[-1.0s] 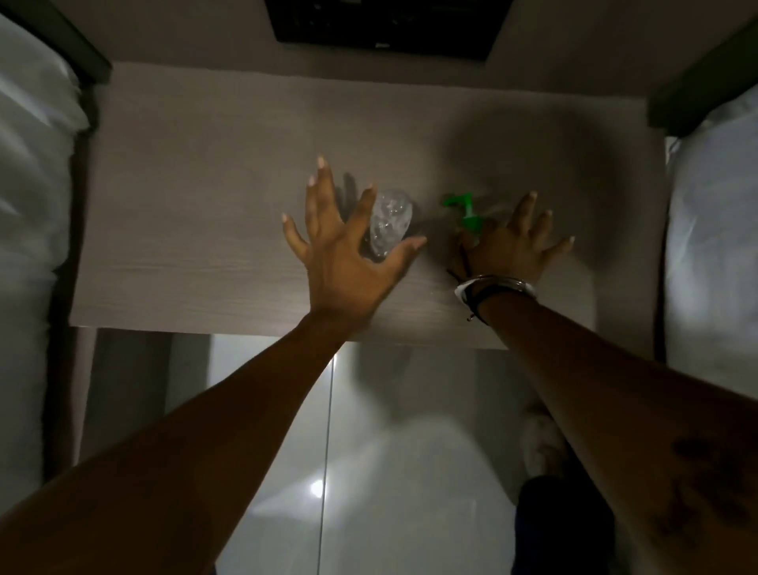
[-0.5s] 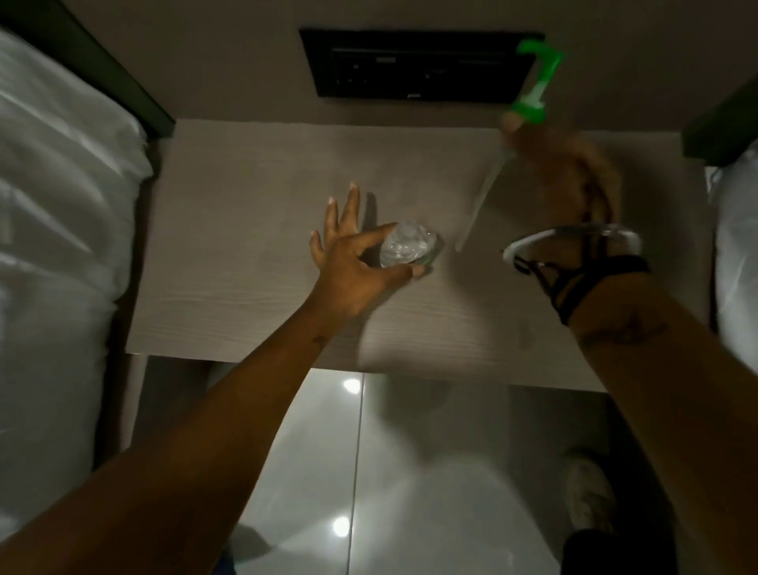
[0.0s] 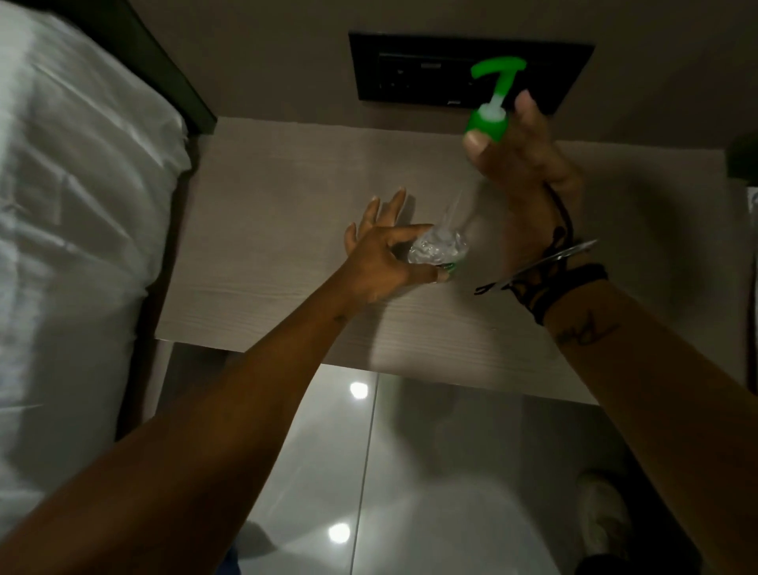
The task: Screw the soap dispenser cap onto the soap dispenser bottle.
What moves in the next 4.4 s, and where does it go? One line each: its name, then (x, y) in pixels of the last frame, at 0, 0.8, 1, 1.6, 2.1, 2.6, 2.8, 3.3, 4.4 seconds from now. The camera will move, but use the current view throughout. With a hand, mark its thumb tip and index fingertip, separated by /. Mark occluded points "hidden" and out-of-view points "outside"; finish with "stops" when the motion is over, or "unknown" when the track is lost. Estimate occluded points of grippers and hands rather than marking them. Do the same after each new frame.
green soap dispenser pump cap: (490, 111) (442, 231) (445, 233) stops
clear soap dispenser bottle: (438, 249) (428, 259) (433, 259) (426, 262) (431, 258) (427, 265) (433, 268) stops
left hand: (448, 276)/(445, 224) (441, 278)/(435, 227) (441, 276)/(437, 229) (436, 278)/(441, 233) (433, 277)/(439, 231) (434, 279)/(441, 226) (431, 279)/(443, 229) (435, 278)/(447, 228) (431, 286)/(445, 243)
right hand: (464, 146)/(478, 111) (429, 254)/(434, 207) (400, 283)/(443, 201) (419, 254)/(439, 215) (397, 269)/(440, 212) (412, 265)/(429, 221) (401, 254)/(444, 228) (399, 257)/(445, 213) (439, 247)/(468, 221)

